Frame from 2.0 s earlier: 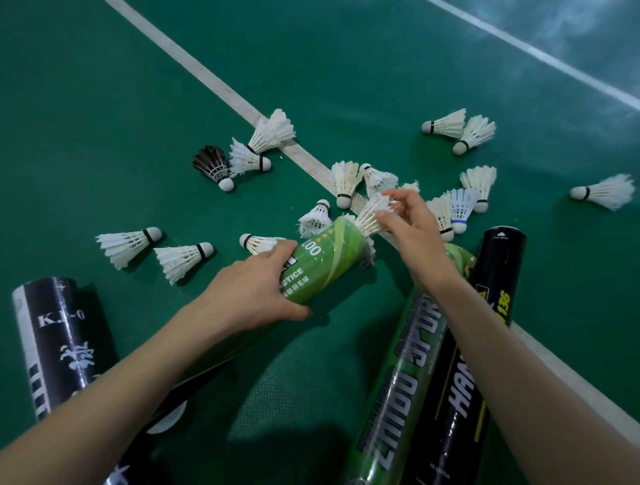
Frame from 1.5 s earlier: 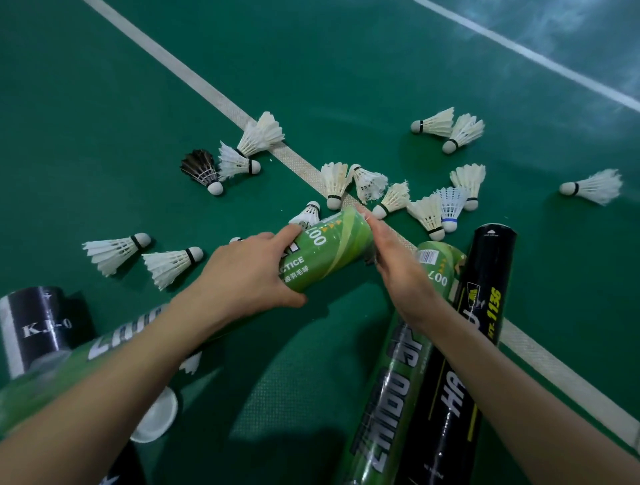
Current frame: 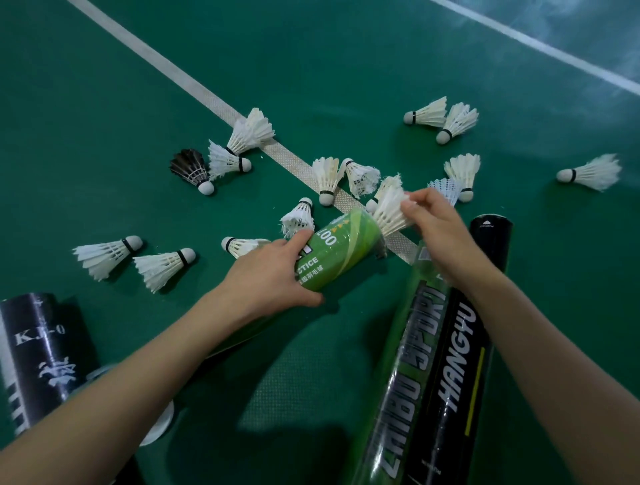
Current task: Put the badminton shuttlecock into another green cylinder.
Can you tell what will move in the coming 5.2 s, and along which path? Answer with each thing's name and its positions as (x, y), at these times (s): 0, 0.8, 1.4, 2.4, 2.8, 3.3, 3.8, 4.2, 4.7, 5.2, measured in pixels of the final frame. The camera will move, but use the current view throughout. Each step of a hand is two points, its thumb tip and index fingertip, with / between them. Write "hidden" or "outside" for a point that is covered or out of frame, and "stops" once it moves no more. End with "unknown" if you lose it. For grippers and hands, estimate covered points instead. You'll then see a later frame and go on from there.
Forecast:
green shuttlecock tube: (255, 305) (272, 299) (272, 299) (195, 306) (162, 305) (186, 320) (192, 312) (152, 306) (138, 315) (182, 321)
white shuttlecock with blue band: (445, 191) (445, 191) (422, 189) hidden hidden hidden hidden hidden hidden hidden
white shuttlecock: (298, 218) (298, 218) (298, 218) (300, 219) (300, 219) (336, 218) hidden hidden hidden hidden
white shuttlecock: (243, 247) (243, 247) (243, 247) (243, 247) (243, 247) (243, 247) (243, 247) (243, 247) (238, 253) (322, 208)
left hand: (327, 293)/(317, 223) (354, 289)/(343, 222) (342, 294)/(323, 228) (263, 292)/(242, 223) (236, 281)/(204, 222) (275, 308)/(263, 232) (276, 298)/(263, 227) (226, 273)/(190, 216) (210, 280)/(174, 229) (260, 303)/(246, 232)
right hand: (397, 203)/(395, 210) (421, 193)/(434, 165) (426, 185)/(429, 187) (316, 192)/(295, 198) (306, 198)/(297, 204) (336, 211)/(327, 195) (322, 189)/(298, 187) (279, 217)/(279, 213) (273, 238)/(270, 241) (352, 203)/(342, 196)

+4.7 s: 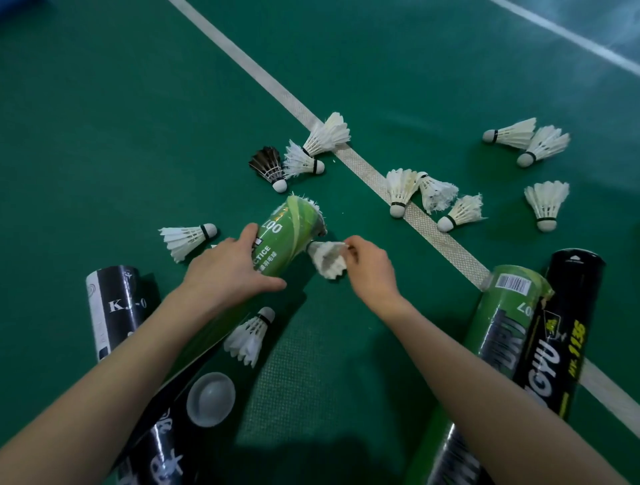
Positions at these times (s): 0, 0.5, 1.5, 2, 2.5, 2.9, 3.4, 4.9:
green shuttlecock tube: (220, 303) (266, 316) (224, 320) (204, 314) (225, 318) (266, 323) (308, 320) (331, 306)
white shuttlecock: (327, 258) (434, 227) hidden hidden hidden hidden hidden hidden
white shuttlecock: (250, 337) (250, 337) (250, 337) (236, 347) (351, 290) (452, 238) (454, 225) hidden
white shuttlecock: (462, 212) (462, 212) (462, 212) (462, 212) (462, 212) (462, 212) (462, 212) (478, 218)
left hand: (289, 280)/(258, 225) (343, 311)/(331, 237) (311, 295)/(300, 231) (272, 287)/(245, 233) (299, 296)/(274, 234) (347, 308)/(332, 239) (386, 309)/(373, 232) (404, 304)/(383, 236)
right hand: (347, 245)/(342, 247) (439, 221)/(431, 213) (375, 223)/(351, 229) (271, 342)/(238, 323) (366, 293)/(345, 258) (415, 233)/(458, 208) (459, 213)/(431, 206) (483, 216)/(490, 199)

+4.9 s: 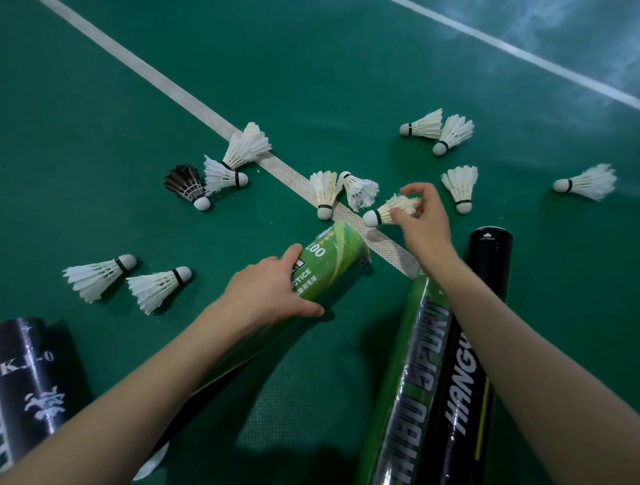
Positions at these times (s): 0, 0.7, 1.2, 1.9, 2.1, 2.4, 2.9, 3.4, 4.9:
green shuttlecock tube: (255, 322) (287, 324) (290, 286) (308, 292) (317, 289) (327, 287) (327, 285) (302, 276) (296, 282)
white shuttlecock: (392, 211) (422, 224) (487, 189) hidden hidden hidden hidden hidden hidden
white shuttlecock: (461, 187) (461, 187) (462, 185) (462, 181) (457, 185) (453, 182) (448, 183) (465, 178) (423, 208)
left hand: (327, 307)/(302, 241) (372, 311)/(351, 228) (409, 281)/(400, 192) (387, 275)/(368, 217) (385, 281)/(368, 226) (384, 275)/(368, 224) (384, 275)/(368, 225) (370, 266)/(346, 203) (377, 279)/(360, 225)
right hand: (394, 208)/(399, 191) (447, 190)/(422, 208) (555, 144)/(510, 143) (465, 198)/(460, 192) (469, 196)/(474, 176) (453, 200)/(468, 161) (443, 176)/(463, 176) (473, 156)/(468, 178) (439, 192)/(433, 177)

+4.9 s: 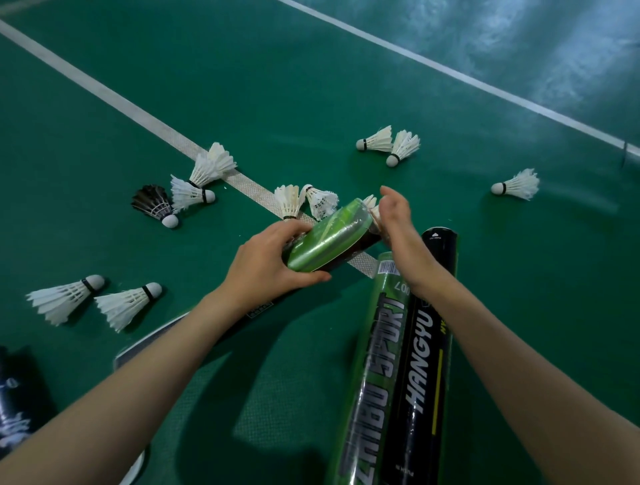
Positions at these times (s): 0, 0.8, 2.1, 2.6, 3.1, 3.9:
green shuttlecock tube: (260, 285) (288, 281) (348, 341) (382, 365) (387, 365) (363, 341)
white shuttlecock: (372, 212) (394, 199) (326, 258) stops
white round tube lid: hidden hidden outside outside outside (577, 344)
left hand: (332, 276)/(316, 230) (296, 303)/(291, 257) (359, 373)/(358, 303) (384, 402)/(388, 325) (389, 405)/(395, 329) (369, 379)/(373, 309)
right hand: (378, 197)/(377, 185) (406, 196)/(398, 206) (486, 359)/(503, 355) outside/(464, 459) (459, 470)/(484, 439) (555, 316)/(554, 328)

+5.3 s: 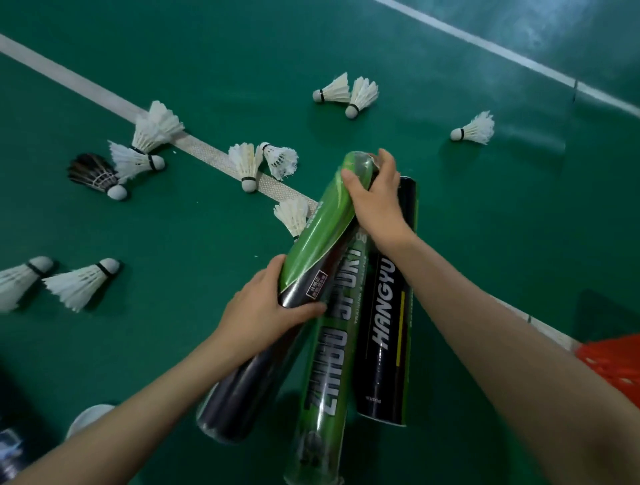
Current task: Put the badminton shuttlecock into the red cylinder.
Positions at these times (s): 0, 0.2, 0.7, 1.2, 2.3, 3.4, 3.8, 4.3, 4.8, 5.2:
red, white and black shuttlecock tube: (12, 445) (12, 445) (12, 445) (12, 445) (1, 424) (63, 299) (8, 305) outside outside outside
white shuttlecock: (80, 284) (80, 284) (80, 284) (80, 284) (70, 284) (205, 144) (168, 157) hidden hidden hidden
white shuttlecock: (20, 282) (20, 282) (20, 282) (20, 282) (20, 282) (20, 282) (20, 282) (20, 282) (80, 199) (156, 210)
left hand: (329, 304)/(298, 258) (329, 300)/(287, 246) (248, 303)/(249, 286) (13, 386)/(2, 359) (23, 336)/outside (141, 276)/(94, 229) (87, 284)/(57, 224) (76, 298)/(42, 249) (45, 314)/(8, 280) (81, 315)/(49, 274)
right hand: (342, 167)/(369, 149) (306, 183)/(349, 153) (279, 248)/(282, 232) (135, 334)/(125, 308) (81, 315)/(40, 292) (187, 126)/(200, 144) (155, 147)/(166, 143) (159, 204)/(158, 211) (96, 227)/(88, 188) (168, 188)/(169, 185)

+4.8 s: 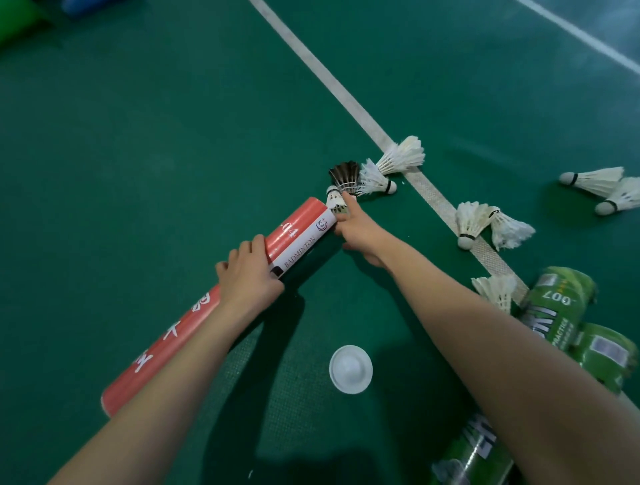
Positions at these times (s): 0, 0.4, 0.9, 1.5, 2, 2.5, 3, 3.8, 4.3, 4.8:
red, white and black shuttlecock tube: (220, 305) (240, 317) (325, 323) (329, 330) (324, 317) (387, 282) (523, 258) outside outside (562, 188)
white shuttlecock: (496, 293) (496, 293) (496, 293) (505, 256) (480, 252) hidden hidden hidden hidden hidden
white shuttlecock: (337, 202) (409, 244) hidden hidden hidden hidden hidden hidden hidden hidden
left hand: (278, 282)/(266, 243) (299, 296)/(291, 251) (383, 317)/(384, 263) (386, 327)/(389, 267) (381, 314)/(378, 253) (443, 299)/(439, 234) (595, 279)/(583, 214) outside outside (601, 225)/(617, 140)
right hand: (336, 229)/(340, 192) (416, 225)/(418, 223) (502, 247)/(460, 243) (503, 259)/(510, 264) (497, 230)/(476, 226) (527, 208)/(504, 215) outside outside outside outside

